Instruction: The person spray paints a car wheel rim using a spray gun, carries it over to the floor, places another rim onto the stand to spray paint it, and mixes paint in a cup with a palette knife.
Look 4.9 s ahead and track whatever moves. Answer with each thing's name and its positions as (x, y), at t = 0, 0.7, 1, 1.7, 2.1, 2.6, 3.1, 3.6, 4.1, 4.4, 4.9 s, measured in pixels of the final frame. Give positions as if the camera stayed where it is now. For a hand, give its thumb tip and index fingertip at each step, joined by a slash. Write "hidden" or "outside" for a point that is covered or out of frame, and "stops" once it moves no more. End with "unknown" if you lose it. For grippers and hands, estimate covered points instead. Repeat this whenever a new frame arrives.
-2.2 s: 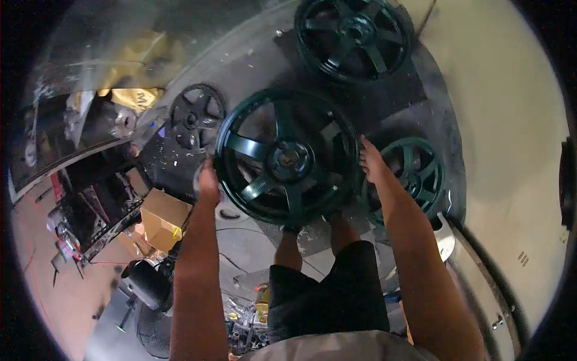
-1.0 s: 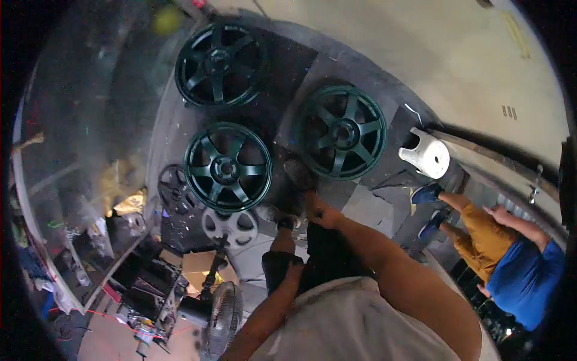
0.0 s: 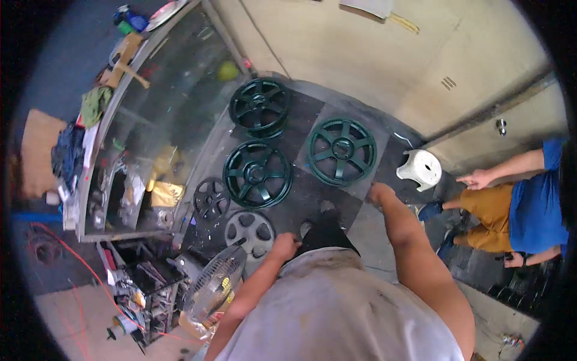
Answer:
left hand: (304, 241)/(299, 239) (328, 280)/(321, 277) (340, 289)/(328, 283) (350, 285)/(347, 276) (343, 259)/(338, 246) (361, 303)/(364, 291) (339, 285)/(341, 267) (360, 323)/(362, 313) (372, 252)/(374, 240) (368, 296)/(368, 289) (398, 264)/(396, 258)
right hand: (375, 199)/(379, 193) (388, 281)/(387, 279) (398, 308)/(395, 308) (367, 332)/(363, 333) (367, 331)/(364, 328) (361, 341)/(360, 339) (371, 345)/(370, 343) (355, 350)/(354, 348) (356, 353)/(357, 351) (376, 339)/(377, 335) (360, 351)/(361, 350)

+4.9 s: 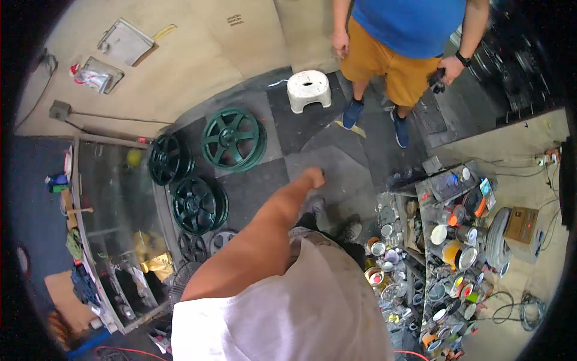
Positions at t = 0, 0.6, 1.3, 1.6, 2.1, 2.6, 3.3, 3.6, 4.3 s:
satin green six-spoke wheel rim: (233, 139) (233, 139) (233, 139) (233, 139) (233, 139) (233, 139) (233, 139) (234, 138) (229, 127)
left hand: (323, 184)/(320, 180) (327, 233)/(325, 230) (321, 236)/(316, 233) (320, 229)/(317, 224) (250, 235)/(249, 235) (263, 269)/(265, 271) (239, 236)/(243, 235) (290, 282)/(294, 281) (309, 279)/(314, 277)
right hand: (369, 283)/(372, 281) (395, 247)/(392, 247) (396, 253)/(394, 254) (390, 237)/(389, 239) (354, 200)/(356, 202) (283, 170)/(289, 165) (247, 157)/(253, 159) (248, 156)/(256, 154) (233, 128)/(240, 120)

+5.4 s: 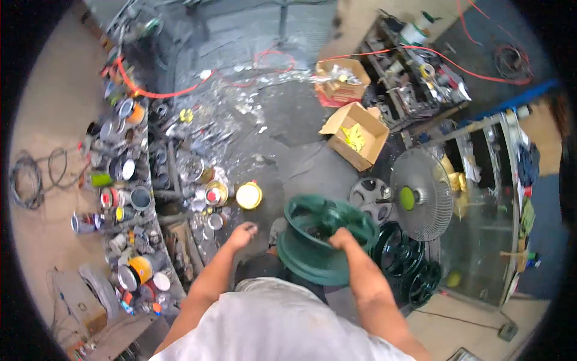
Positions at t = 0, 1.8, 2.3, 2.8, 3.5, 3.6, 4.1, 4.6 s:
satin green six-spoke wheel rim: (326, 238) (309, 64) outside outside outside stops
left hand: (253, 231)/(251, 230) (244, 125)/(242, 130) outside outside outside outside (191, 5)/(188, 7) (110, 53)/(100, 63)
right hand: (324, 242)/(331, 239) (328, 66)/(327, 61) outside outside outside outside outside outside

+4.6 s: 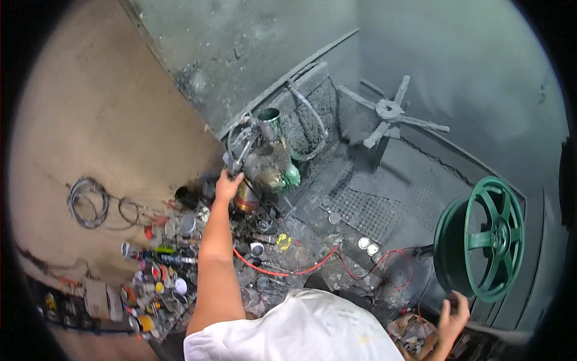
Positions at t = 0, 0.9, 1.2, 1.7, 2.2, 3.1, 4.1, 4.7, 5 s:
metal spray gun with paint cup: (256, 134) (451, 317) (464, 359) (455, 345) hidden outside outside outside (412, 340)
left hand: (240, 174)/(227, 171) (379, 323)/(388, 307) outside (437, 286)/(439, 279) (411, 312)/(402, 321) (446, 263)/(464, 256) (450, 228)/(457, 225) (452, 211)/(455, 209) (447, 242)/(453, 240)
right hand: (445, 305)/(454, 296) (425, 303)/(449, 300) (444, 351)/(458, 344) (426, 356)/(441, 337) (487, 350)/(494, 348) (398, 358)/(408, 349) outside (414, 360)/(424, 360) (395, 331)/(407, 328)

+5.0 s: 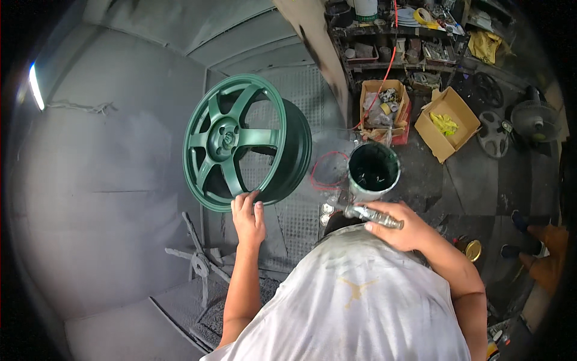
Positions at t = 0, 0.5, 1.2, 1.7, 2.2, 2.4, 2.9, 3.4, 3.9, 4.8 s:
satin green six-spoke wheel rim: (243, 143) (241, 147) (237, 155) (233, 163) (229, 167) (228, 166) (227, 176) (225, 186) (224, 188) (226, 211)
metal spray gun with paint cup: (371, 193) (396, 164) (364, 230) (360, 219) (366, 200) (335, 248) (349, 241) (349, 235) (354, 239) (332, 302)
left hand: (259, 203)/(256, 192) (249, 210)/(250, 200) (218, 228)/(221, 224) (225, 231)/(228, 227) (231, 235)/(234, 227) (222, 239)/(225, 232) (218, 248)/(221, 243) (233, 250)/(234, 241) (222, 259)/(223, 249) (239, 272)/(240, 264)
right hand: (369, 224)/(362, 203) (383, 198)/(381, 177) (358, 264)/(348, 237) (350, 253)/(345, 229) (355, 233)/(354, 209) (332, 278)/(327, 256) (335, 272)/(332, 247) (334, 266)/(335, 243) (340, 265)/(343, 245) (326, 321)/(320, 306)

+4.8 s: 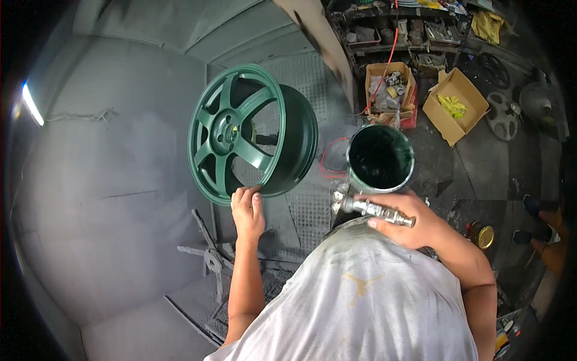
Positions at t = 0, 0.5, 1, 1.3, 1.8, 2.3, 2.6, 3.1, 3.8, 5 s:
satin green six-spoke wheel rim: (248, 134) (248, 134) (248, 136) (244, 143) (238, 145) (237, 148) (229, 157) (229, 157) (241, 148) (226, 152)
metal spray gun with paint cup: (378, 185) (364, 185) (372, 192) (399, 158) (391, 168) (384, 177) (411, 140) (323, 203) (180, 144) (180, 115)
left hand: (256, 195)/(258, 189) (254, 197)/(255, 189) (232, 208)/(236, 204) (215, 213)/(218, 211) (245, 212)/(245, 205) (231, 228)/(225, 218) (294, 264)/(296, 263) (321, 245)/(323, 245) (233, 193)/(238, 191) (296, 205)/(301, 201)
right hand: (373, 220)/(362, 197) (366, 218)/(358, 199) (374, 224)/(362, 205) (382, 194)/(381, 173) (380, 201)/(375, 179) (384, 212)/(374, 193) (398, 183)/(389, 154) (334, 231)/(319, 214) (191, 187)/(197, 159) (196, 160)/(193, 134)

